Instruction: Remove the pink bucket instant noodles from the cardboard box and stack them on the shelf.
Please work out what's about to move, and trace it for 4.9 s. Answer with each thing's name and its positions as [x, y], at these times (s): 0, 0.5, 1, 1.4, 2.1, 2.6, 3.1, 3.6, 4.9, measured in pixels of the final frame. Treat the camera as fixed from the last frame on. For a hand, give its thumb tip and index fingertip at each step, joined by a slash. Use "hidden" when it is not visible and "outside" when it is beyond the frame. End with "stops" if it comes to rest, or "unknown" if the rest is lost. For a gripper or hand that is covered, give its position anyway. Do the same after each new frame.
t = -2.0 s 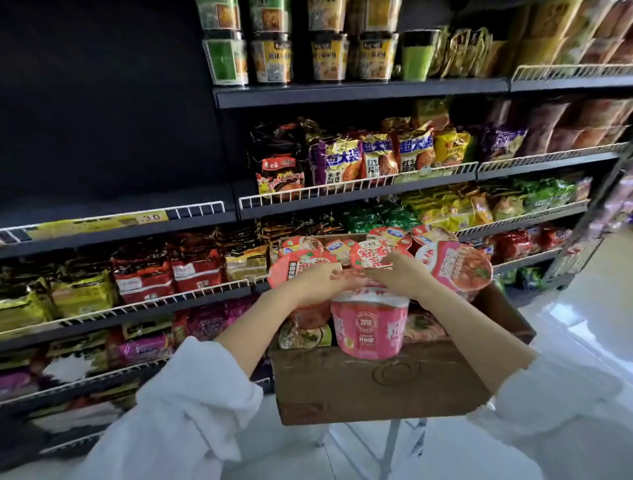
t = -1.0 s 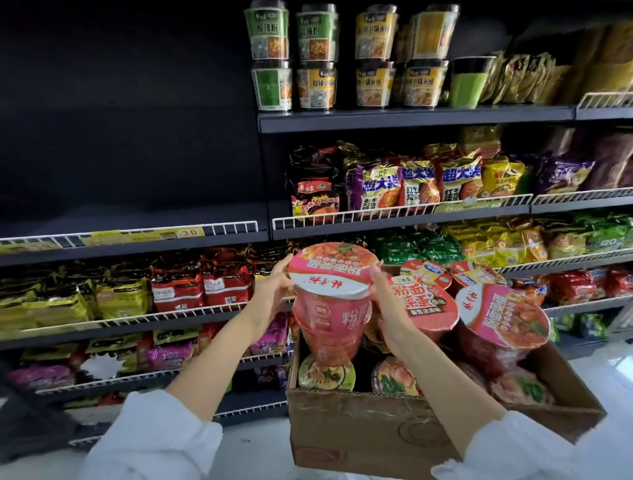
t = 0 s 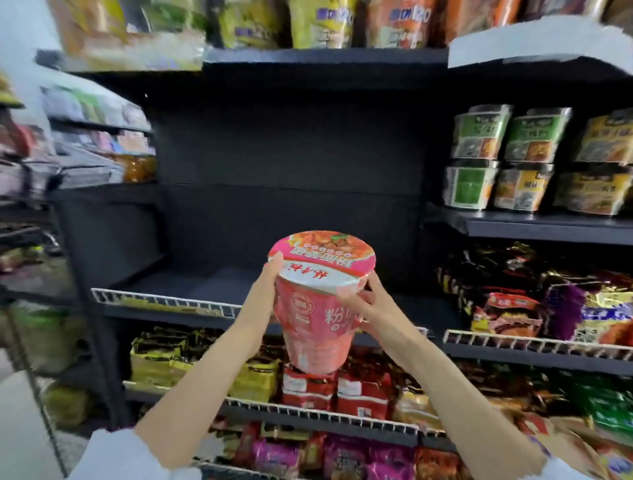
pink noodle bucket: [321, 282] [193, 225] [173, 220] [173, 227] stops
coral ribbed noodle bucket: [319, 348] [183, 262] [166, 248] [166, 256] stops
left hand: [284, 253]/[305, 264] [165, 206]/[182, 215] [147, 200]/[161, 209] [145, 206]/[158, 215] [166, 228]/[170, 227] [264, 262]/[267, 263] [529, 400]/[530, 406] outside outside
right hand: [328, 290]/[344, 255] [187, 224]/[211, 209] [162, 216]/[188, 207] [163, 223]/[188, 213] [187, 232]/[184, 227] [282, 275]/[277, 273] [558, 423]/[550, 422] outside outside

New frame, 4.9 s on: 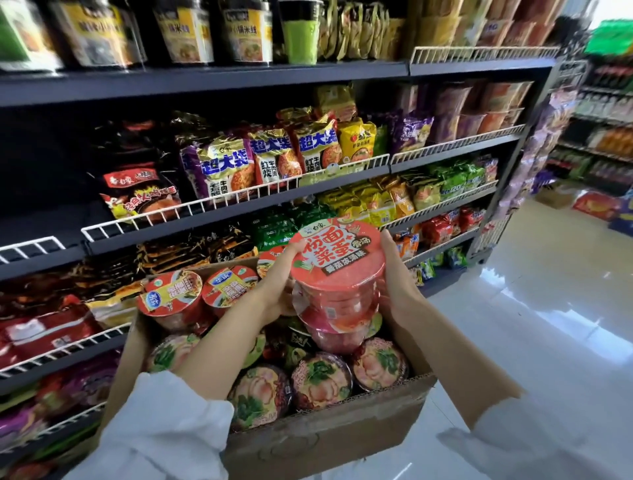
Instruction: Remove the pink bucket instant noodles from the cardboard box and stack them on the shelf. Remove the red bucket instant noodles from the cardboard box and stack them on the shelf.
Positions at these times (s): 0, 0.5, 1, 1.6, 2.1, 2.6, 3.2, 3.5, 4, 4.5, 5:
coral ribbed noodle bucket: [337, 269] [93, 216] outside outside outside outside outside stops
pink noodle bucket: [339, 330] [188, 297] outside outside outside outside outside stops
red noodle cup: [173, 300] [173, 300] [173, 300] [173, 300] [173, 300] [173, 300] [173, 300] [173, 300] [178, 294] [176, 288] [61, 246]
red noodle cup: [229, 290] [229, 290] [229, 290] [229, 290] [229, 290] [229, 290] [229, 290] [229, 290] [225, 289] [228, 283] [149, 274]
left hand: [308, 241]/[323, 271] [66, 196]/[99, 215] outside outside outside outside outside outside [186, 317]/[157, 271] [188, 299]/[154, 269] [73, 259]/[15, 216]
right hand: [381, 231]/[355, 252] [148, 148]/[146, 172] outside outside outside outside outside outside [192, 310]/[220, 272] [201, 298]/[230, 262] [117, 297]/[138, 246]

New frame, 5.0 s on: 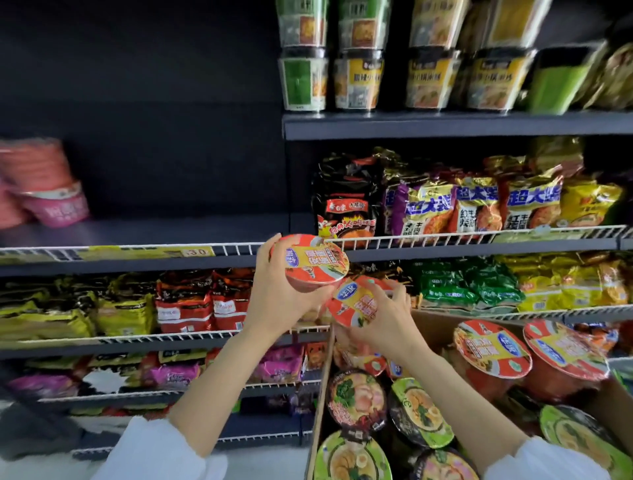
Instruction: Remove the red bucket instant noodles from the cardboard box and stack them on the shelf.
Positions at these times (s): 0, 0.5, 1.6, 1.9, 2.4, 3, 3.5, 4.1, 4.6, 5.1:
red noodle cup: [313, 265] [194, 209] [277, 167] [281, 168] [273, 165] stops
red noodle cup: [356, 305] [207, 266] [271, 202] [275, 205] [274, 199] [277, 199] [277, 199] [277, 199] [277, 199] hidden
red noodle cup: [490, 358] [490, 358] [490, 358] [490, 358] [490, 358] [490, 358] [482, 354] [473, 339] [429, 277] [266, 217]
red noodle cup: [562, 360] [562, 360] [562, 360] [562, 360] [562, 360] [562, 360] [562, 351] [533, 350] [446, 307] [271, 279]
left hand: [334, 285]/[300, 235] [205, 211]/[169, 169] [273, 174]/[257, 155] [277, 174]/[260, 156] [260, 175]/[257, 170] [294, 236]/[300, 233] [477, 356]/[459, 323] [519, 354]/[464, 305] [479, 283]/[417, 244] [264, 230]/[236, 196]
right hand: [342, 325]/[360, 278] [187, 254]/[228, 216] [257, 193]/[287, 175] [262, 194]/[290, 173] [259, 190]/[287, 173] [318, 245]/[321, 242] [489, 348]/[497, 328] [530, 363]/[537, 325] [441, 329]/[464, 272] [231, 259]/[281, 210]

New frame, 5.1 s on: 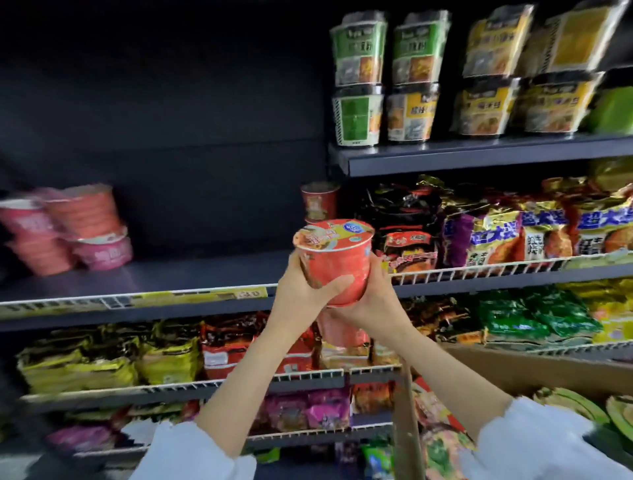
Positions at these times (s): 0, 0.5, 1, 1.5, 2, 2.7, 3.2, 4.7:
red noodle cup: [335, 257] [315, 208] [328, 216] stops
red noodle cup: [343, 325] [314, 254] [327, 256] [329, 252] stops
red noodle cup: [427, 401] [427, 401] [427, 401] [427, 401] [427, 401] [439, 400] [444, 388] [231, 222]
red noodle cup: [488, 415] [488, 415] [488, 415] [488, 415] [488, 415] [482, 409] [474, 407] [275, 231]
left hand: [350, 276]/[312, 239] [318, 216]/[300, 197] [332, 232]/[308, 210] [319, 239]/[317, 231] [404, 344]/[407, 333] [469, 416]/[438, 392] [485, 427]/[445, 354] [237, 221]/[214, 198]
right hand: [315, 309]/[355, 251] [296, 239]/[337, 205] [305, 240]/[335, 218] [334, 247]/[345, 225] [443, 366]/[420, 348] [488, 410]/[498, 398] [477, 419]/[491, 389] [248, 233]/[264, 209]

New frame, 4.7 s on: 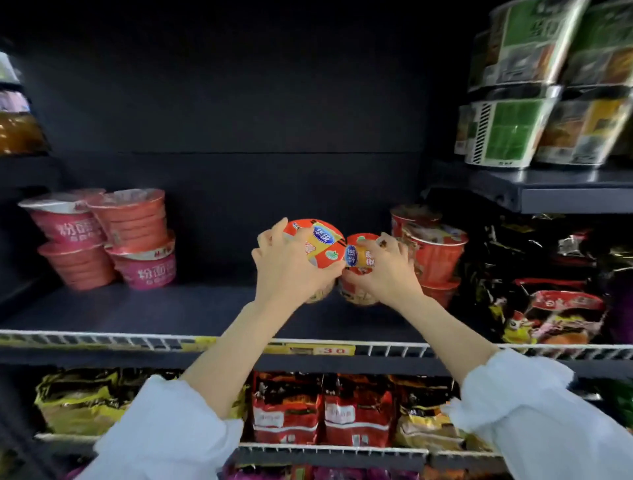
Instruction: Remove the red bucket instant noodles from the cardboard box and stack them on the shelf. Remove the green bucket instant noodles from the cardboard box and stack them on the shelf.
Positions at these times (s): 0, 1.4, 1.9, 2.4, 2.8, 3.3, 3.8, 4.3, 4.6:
red noodle cup: [315, 252] [366, 228] stops
red and black noodle cup with ramen picture: outside outside outside outside outside outside outside [388, 368] [290, 285]
green noodle cup: outside outside outside outside outside outside outside [459, 375] [345, 291]
left hand: [341, 259]/[306, 223] [365, 227]/[363, 205] [353, 233]/[351, 220] [493, 384]/[493, 389] outside outside outside [424, 362]/[381, 303] [315, 278]/[284, 246]
right hand: [343, 271]/[360, 240] [358, 235]/[385, 218] [363, 248]/[368, 236] [513, 411]/[495, 394] outside outside outside [451, 380]/[462, 320] [332, 279]/[353, 250]

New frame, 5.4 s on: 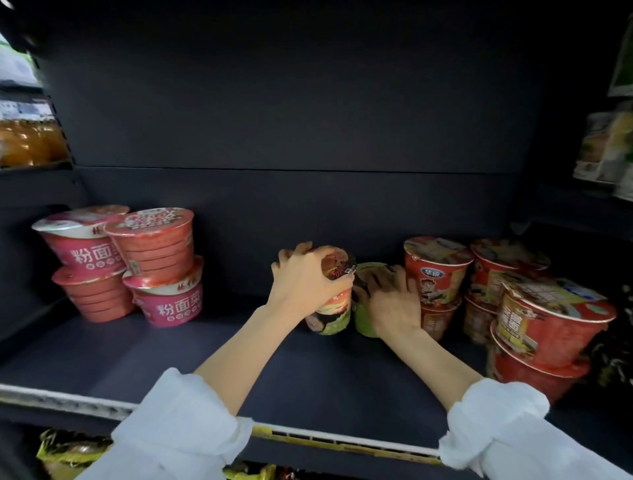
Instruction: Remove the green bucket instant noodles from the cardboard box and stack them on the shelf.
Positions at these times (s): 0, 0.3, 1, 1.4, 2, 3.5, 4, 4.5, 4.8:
red and black noodle cup with ramen picture: [331, 290] [338, 269] [374, 249] [378, 250] [371, 248] stops
green noodle cup: outside outside outside outside outside outside hidden outside [409, 357]
green noodle cup: outside outside outside outside outside hidden hidden [585, 469] [457, 347]
left hand: [351, 274]/[339, 247] [356, 247]/[344, 224] [393, 243]/[394, 211] [379, 239]/[381, 224] outside unknown
right hand: [356, 283]/[367, 274] [354, 294]/[358, 259] [371, 265]/[408, 226] [396, 266]/[406, 242] outside unknown

